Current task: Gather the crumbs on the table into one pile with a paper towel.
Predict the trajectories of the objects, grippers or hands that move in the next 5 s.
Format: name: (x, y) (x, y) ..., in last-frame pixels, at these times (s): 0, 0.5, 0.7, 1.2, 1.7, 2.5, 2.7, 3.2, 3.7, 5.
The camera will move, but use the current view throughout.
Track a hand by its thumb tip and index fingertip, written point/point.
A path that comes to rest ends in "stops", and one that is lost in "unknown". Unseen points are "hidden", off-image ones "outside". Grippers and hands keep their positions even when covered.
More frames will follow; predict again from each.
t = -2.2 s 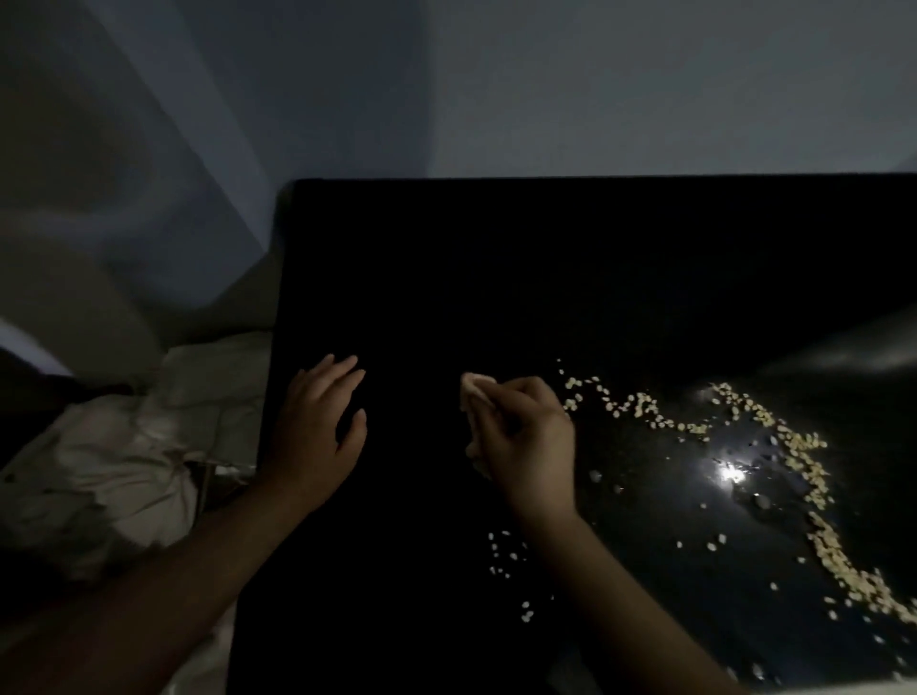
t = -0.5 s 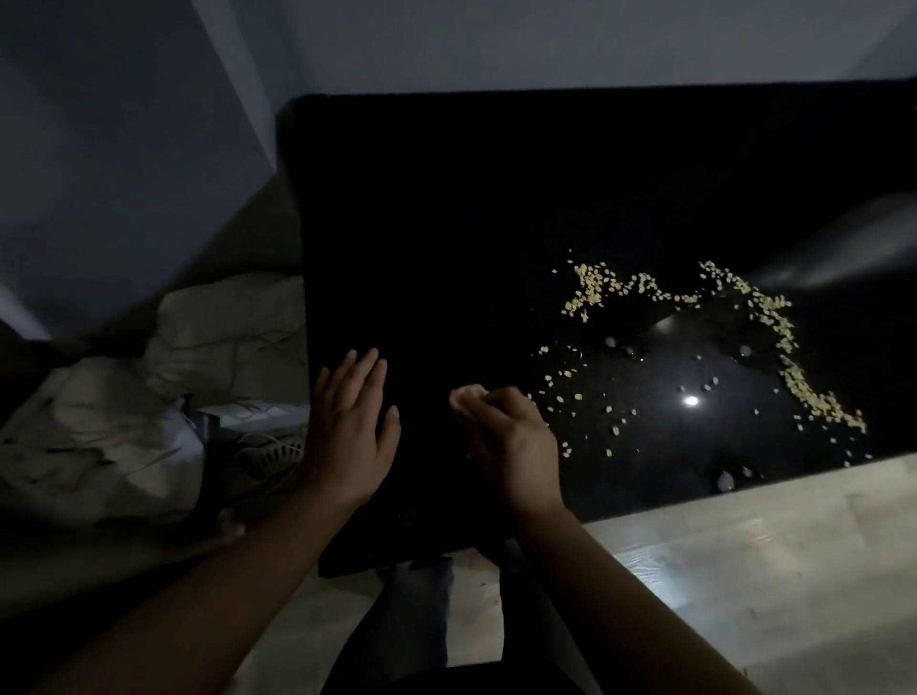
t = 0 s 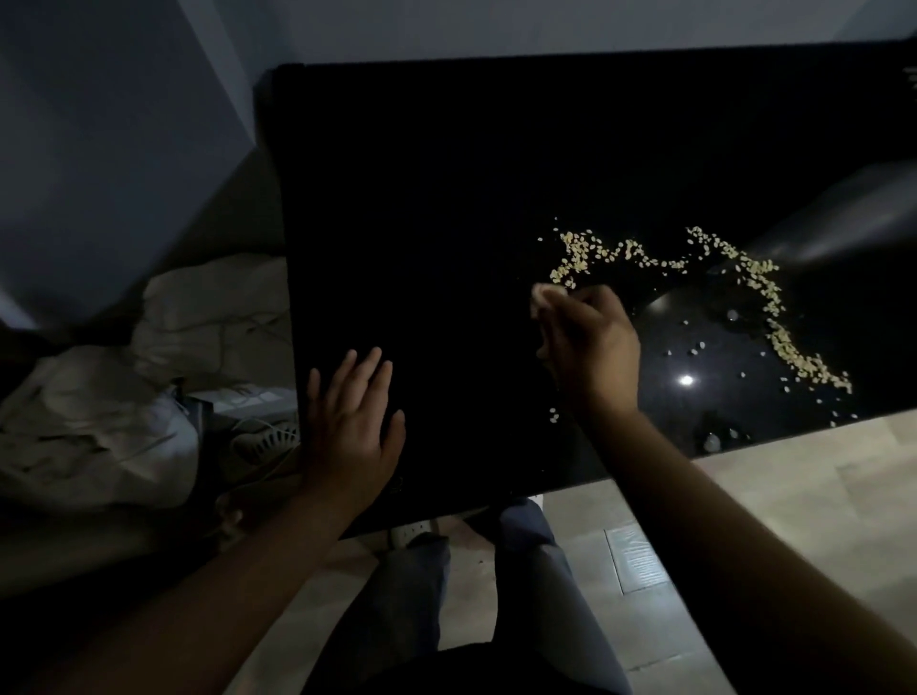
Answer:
crumpled paper towel: (545, 302) (489, 374) (567, 362) (507, 449) (520, 401) (501, 331) (559, 316) (499, 277) (577, 250) (564, 231)
pale yellow crumbs: (688, 279) (690, 285) (690, 289) (688, 283) (688, 283) (688, 283) (690, 274) (700, 258) (706, 246) (725, 261)
left hand: (399, 404)/(388, 362) (389, 410)/(381, 369) (390, 412)/(381, 369) (408, 421)/(394, 372) (437, 400)/(425, 353) (437, 353)/(419, 313) (442, 344)/(425, 306) (453, 327)/(434, 289) (453, 322)/(436, 284) (518, 284)/(479, 265)
right hand: (544, 310)/(544, 294) (496, 394)/(483, 372) (562, 368)/(561, 354) (517, 477)/(496, 458) (512, 413)/(513, 396) (497, 333)/(494, 322) (553, 322)/(551, 311) (496, 278)/(493, 270) (583, 245)/(581, 242) (571, 239)/(559, 240)

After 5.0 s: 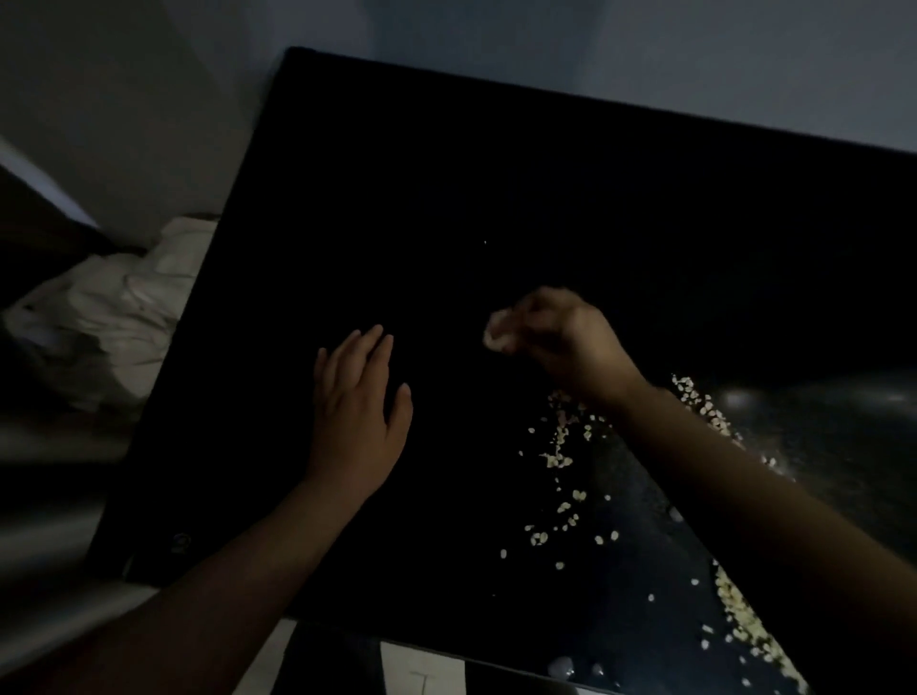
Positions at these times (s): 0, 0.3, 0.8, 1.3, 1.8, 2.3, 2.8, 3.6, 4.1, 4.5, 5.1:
crumpled paper towel: (499, 330) (544, 371) (468, 224) (539, 342) (501, 169) (523, 396) (423, 525) (482, 595) (494, 491) (633, 474) (607, 419)
pale yellow crumbs: (673, 451) (672, 480) (607, 454) (611, 470) (595, 454) (720, 473) (694, 500) (694, 500) (694, 500) (717, 494) (720, 518)
left hand: (405, 377)/(389, 334) (414, 375)/(391, 333) (396, 378)/(391, 339) (391, 389)/(387, 344) (390, 384)/(389, 339) (388, 385)/(387, 346) (349, 452)/(362, 405) (394, 504)/(405, 449) (400, 477)/(408, 423) (381, 444)/(387, 388) (376, 408)/(378, 358)
right hand: (502, 343)/(491, 338) (551, 381)/(537, 370) (461, 231)/(462, 232) (538, 354)/(532, 340) (493, 160)/(500, 160) (527, 407)/(515, 393) (406, 542)/(415, 507) (471, 612)/(481, 578) (485, 506)/(492, 480) (630, 480)/(644, 466) (602, 423)/(615, 402)

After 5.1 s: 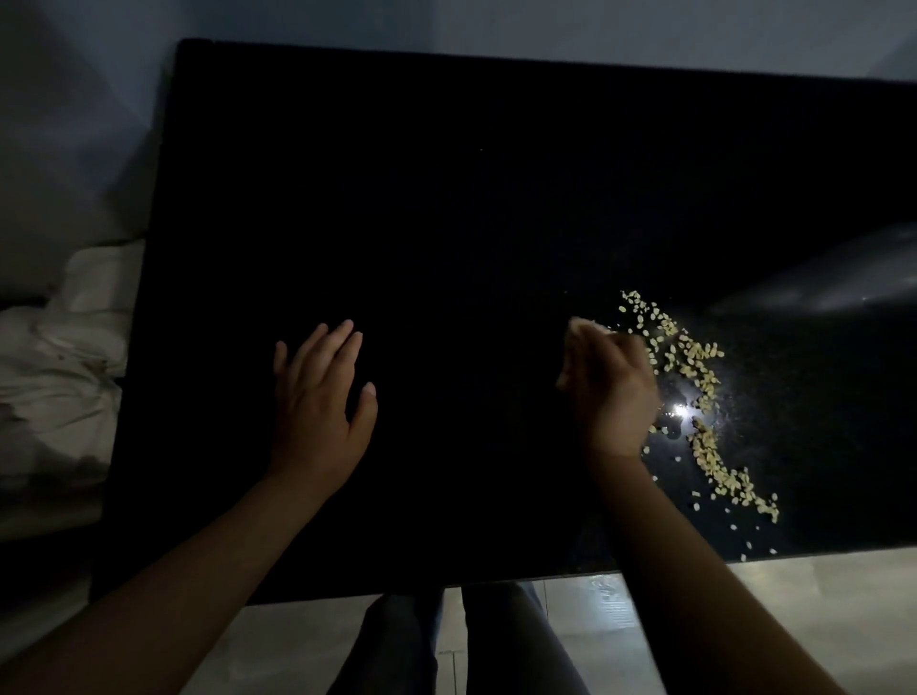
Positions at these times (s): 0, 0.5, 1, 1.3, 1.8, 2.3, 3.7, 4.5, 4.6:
crumpled paper towel: (577, 340) (481, 209) (466, 130) (526, 278) (586, 252) (647, 358) (585, 356) (592, 432) (567, 450)
pale yellow crumbs: (688, 390) (650, 317) (650, 317) (674, 324) (678, 393) (732, 434) (707, 424) (715, 421) (715, 421)
left hand: (368, 376)/(355, 332) (373, 289)/(357, 254) (377, 280)/(362, 250) (380, 282)/(362, 249) (465, 311)/(449, 280) (518, 348)/(487, 316) (508, 348)/(477, 315) (512, 364)/(487, 320) (511, 368)/(488, 319)
right hand: (574, 343)/(580, 324) (480, 212)/(479, 204) (467, 145)/(463, 135) (533, 293)/(522, 282) (590, 259)/(579, 247) (650, 367)/(643, 364) (594, 356)/(583, 357) (588, 439)/(592, 413) (563, 463)/(564, 437)

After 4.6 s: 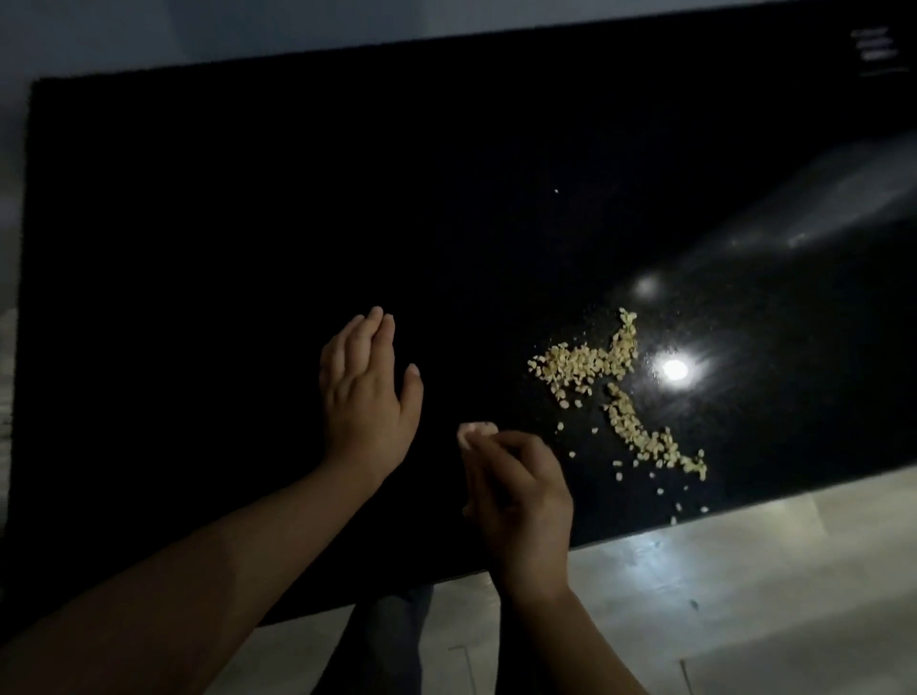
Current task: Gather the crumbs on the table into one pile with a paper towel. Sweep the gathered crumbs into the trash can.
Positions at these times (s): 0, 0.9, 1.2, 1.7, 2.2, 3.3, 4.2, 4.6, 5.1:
crumpled paper towel: (473, 440) (459, 456) (625, 437) (653, 440) (598, 206) (744, 398) outside outside outside
left hand: (410, 364)/(384, 317) (409, 364)/(400, 320) (416, 368)/(403, 321) (453, 378)/(446, 327) (467, 309)/(444, 270) (492, 376)/(492, 317) outside outside (898, 638)/(881, 588)
right hand: (470, 454)/(469, 427) (452, 473)/(451, 449) (616, 445)/(627, 426) (655, 450)/(648, 426) (592, 208)/(588, 201) (748, 409)/(735, 390) outside outside outside

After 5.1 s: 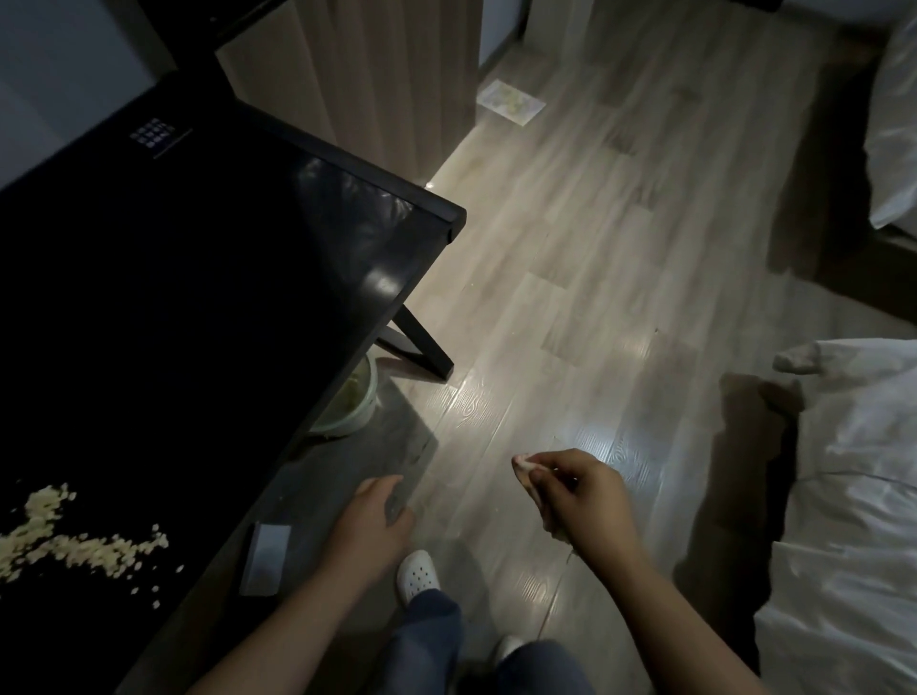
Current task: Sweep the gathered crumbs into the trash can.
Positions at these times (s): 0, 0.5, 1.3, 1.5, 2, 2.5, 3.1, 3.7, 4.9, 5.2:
crumpled paper towel: (529, 479) (513, 435) (460, 430) (456, 427) (459, 435) (486, 439) (499, 453) (483, 452) (481, 581) (390, 644)
green perforated trash can: (348, 398) (348, 398) (348, 398) (334, 385) (340, 381) (400, 399) (432, 419) (435, 418) (414, 630) outside
left hand: (406, 503)/(398, 471) (427, 468)/(414, 453) (388, 414)/(368, 396) (384, 408)/(361, 390) (367, 411)/(366, 410) (427, 455)/(424, 448) (420, 451)/(399, 442) (409, 461)/(390, 458) outside outside
right hand: (528, 464)/(519, 467) (513, 421)/(506, 421) (462, 421)/(456, 421) (458, 418)/(452, 417) (461, 426)/(455, 425) (487, 430)/(481, 429) (502, 443)/(496, 442) (485, 442)/(479, 439) (481, 566)/(467, 569) (394, 628)/(375, 638)

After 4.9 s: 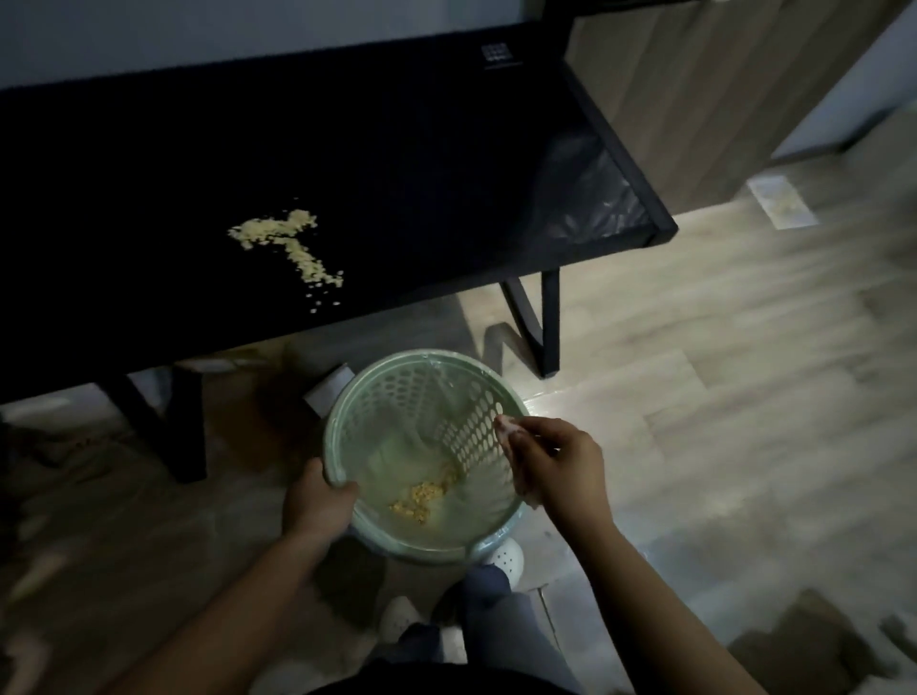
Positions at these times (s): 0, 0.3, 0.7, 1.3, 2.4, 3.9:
crumpled paper towel: (509, 438) (433, 417) (387, 317) (324, 259) (286, 300) (250, 191)
pale yellow crumbs: (287, 242) (287, 242) (287, 242) (287, 242) (269, 226) (261, 247)
green perforated trash can: (428, 456) (360, 459) (348, 405) (332, 384) (301, 383) (298, 381)
left hand: (357, 487)/(344, 471) (282, 497)/(266, 491) (283, 443)/(272, 443) (270, 414)/(261, 414) (238, 413)/(228, 407) (228, 413)/(220, 406)
right hand: (516, 430)/(507, 424) (441, 411)/(428, 405) (391, 306)/(389, 305) (323, 260)/(324, 260) (290, 301)/(287, 300) (248, 185)/(246, 186)

